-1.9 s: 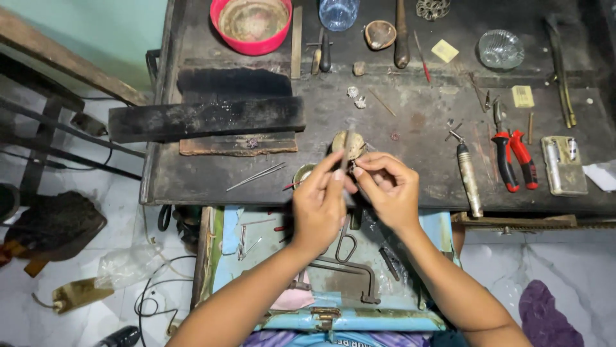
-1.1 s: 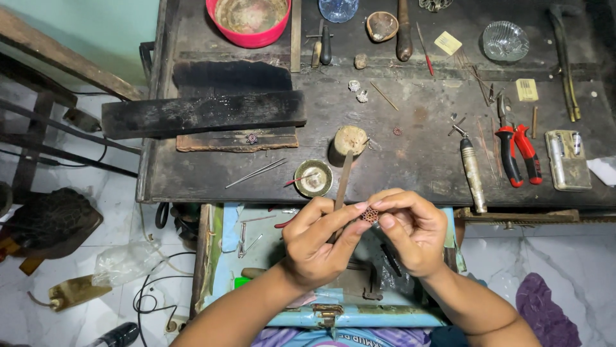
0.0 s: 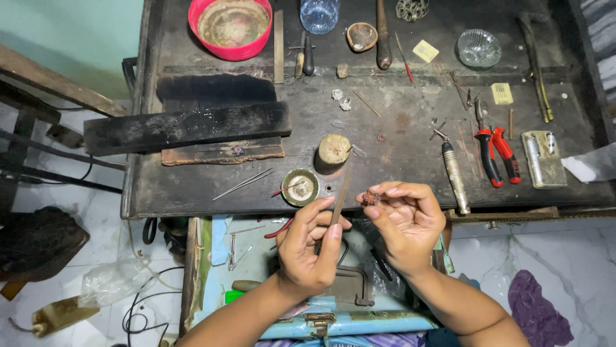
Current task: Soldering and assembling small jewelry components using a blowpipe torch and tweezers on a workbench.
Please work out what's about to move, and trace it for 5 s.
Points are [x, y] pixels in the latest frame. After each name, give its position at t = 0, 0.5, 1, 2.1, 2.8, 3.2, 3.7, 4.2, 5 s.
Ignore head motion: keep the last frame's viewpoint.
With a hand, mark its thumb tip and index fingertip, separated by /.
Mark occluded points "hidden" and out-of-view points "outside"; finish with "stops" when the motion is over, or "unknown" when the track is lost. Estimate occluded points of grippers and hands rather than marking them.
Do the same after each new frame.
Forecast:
flat metal hand file: [340, 201] [353, 203] [353, 199] [347, 194] [330, 199] [323, 203] [327, 200] [321, 200] [309, 197]
small copper filigree ornament: [369, 200] [368, 192] [361, 197] [351, 198] [351, 218] [352, 226] [352, 228] [353, 222] [342, 224]
left hand: [336, 230]/[330, 199] [337, 226]/[347, 202] [343, 223]/[349, 199] [337, 215]/[341, 191] [345, 232]/[342, 214] [345, 236]/[338, 219] [341, 236]/[342, 218] [349, 234]/[338, 214] [333, 226]/[328, 218]
right hand: [371, 210]/[391, 199] [373, 200]/[378, 192] [360, 205]/[364, 200] [350, 206]/[353, 203] [359, 223]/[360, 215] [360, 233]/[366, 218] [359, 235]/[363, 223] [363, 225]/[355, 212] [356, 227]/[348, 215]

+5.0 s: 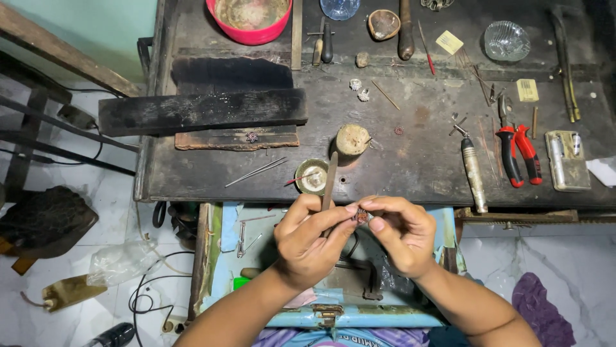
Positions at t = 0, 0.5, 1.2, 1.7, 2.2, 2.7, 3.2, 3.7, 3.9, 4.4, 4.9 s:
right hand: [374, 220]/[367, 207] [373, 222]/[368, 207] [369, 223]/[373, 212] [365, 223]/[372, 211] [366, 221]/[369, 210] [368, 218]/[369, 208] [368, 218]/[372, 209] [363, 221]/[369, 206] [367, 221]/[370, 210] [370, 220]/[375, 211] [367, 227]/[381, 205]

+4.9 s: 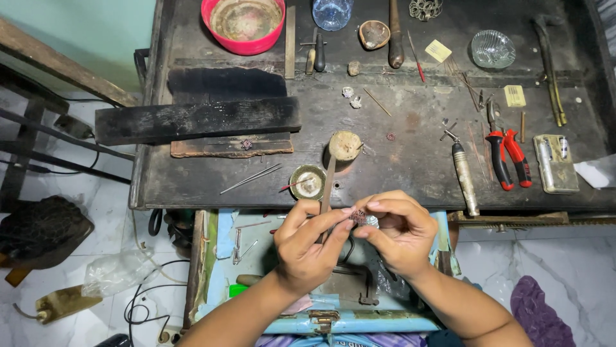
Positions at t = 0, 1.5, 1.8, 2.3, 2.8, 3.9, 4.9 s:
flat metal hand file: [327, 191] [331, 182] [329, 182] [337, 172] [341, 154] [341, 151] [349, 149]
small copper filigree ornament: [358, 218] [357, 182] [350, 160] stops
left hand: [347, 221]/[345, 211] [333, 206]/[327, 175] [326, 202]/[329, 178] [330, 202]/[333, 179] [334, 180]/[342, 160] [331, 181]/[340, 161] [337, 176]/[346, 157]
right hand: [358, 231]/[372, 209] [359, 191]/[364, 185] [351, 166]/[355, 164] stops

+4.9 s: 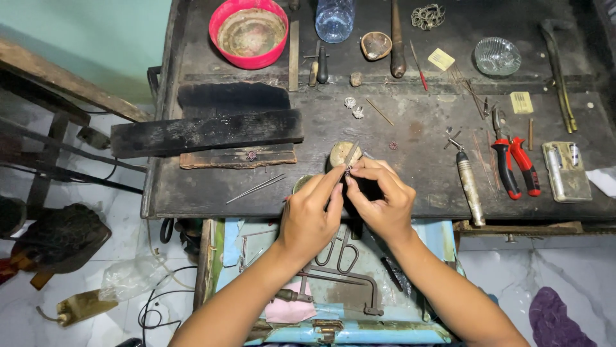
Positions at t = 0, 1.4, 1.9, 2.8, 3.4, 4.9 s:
flat metal hand file: [347, 161] [331, 177] [369, 279] [368, 274] [373, 275] [372, 269]
small copper filigree ornament: [347, 172] [349, 171] [379, 196] [387, 207] [391, 202] [384, 207]
left hand: [337, 187]/[345, 168] [331, 194]/[336, 173] [348, 285]/[349, 281] [360, 279]/[352, 273] [363, 282]/[370, 275] [372, 293]/[372, 287]
right hand: [349, 176]/[352, 174] [349, 174]/[351, 172] [385, 203]/[387, 195] [396, 213]/[404, 204] [399, 207]/[408, 200] [392, 210]/[397, 205]

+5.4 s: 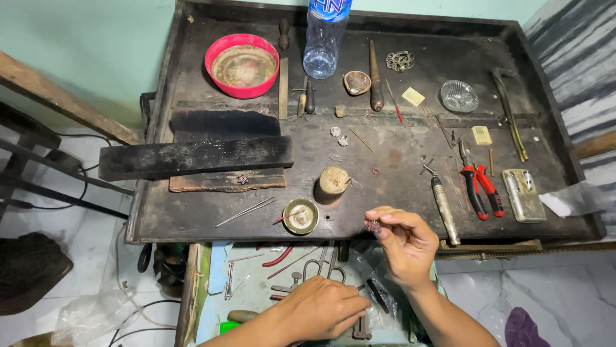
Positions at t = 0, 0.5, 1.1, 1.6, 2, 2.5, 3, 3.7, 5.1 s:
flat metal hand file: [360, 288] [359, 289] [360, 290] [362, 288] [361, 288] [359, 288] [350, 291] [354, 251] [350, 252]
small copper filigree ornament: [372, 226] [374, 224] [378, 224] [377, 224] [377, 225] [375, 227] [374, 227] [376, 225] [365, 237]
left hand: [363, 312]/[361, 306] [362, 313]/[357, 308] [363, 314]/[354, 309] [364, 313]/[354, 309] [362, 314]/[354, 309] [351, 312]/[343, 305] [318, 301]/[327, 301] [339, 276]/[345, 252] [339, 277]/[346, 250]
right hand: [379, 228]/[384, 222] [383, 230]/[383, 223] [375, 228]/[386, 217] [377, 230]/[396, 215] [375, 231]/[393, 217] [374, 232]/[385, 228] [373, 230]/[386, 227] [373, 230]/[385, 230] [364, 241]/[370, 244]

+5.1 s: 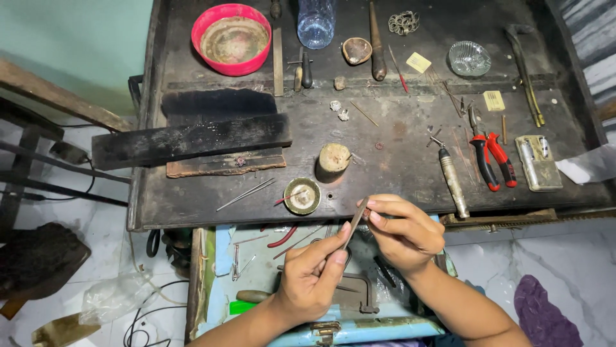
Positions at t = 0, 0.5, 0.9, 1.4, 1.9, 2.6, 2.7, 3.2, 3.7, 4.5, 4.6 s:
flat metal hand file: [351, 229] [352, 230] [352, 231] [349, 231] [339, 229] [338, 232] [335, 234] [337, 225] [343, 261] [328, 267] [326, 265]
small copper filigree ornament: [367, 213] [367, 215] [367, 216] [366, 211] [367, 209] [366, 204] [365, 205] [369, 199] stops
left hand: [341, 254]/[347, 227] [341, 257]/[348, 231] [341, 257]/[347, 230] [339, 252]/[343, 223] [335, 250]/[336, 220] [337, 249]/[340, 221] [335, 249]/[338, 224] [330, 248]/[324, 243] [350, 247]/[350, 236] [327, 294]/[323, 277] [326, 292]/[321, 277]
right hand: [365, 217]/[372, 220] [365, 219]/[371, 222] [366, 220]/[372, 225] [362, 214]/[373, 216] [364, 214]/[376, 211] [366, 215]/[375, 214] [366, 215]/[375, 215] [366, 205]/[377, 198] [371, 205]/[382, 195] stops

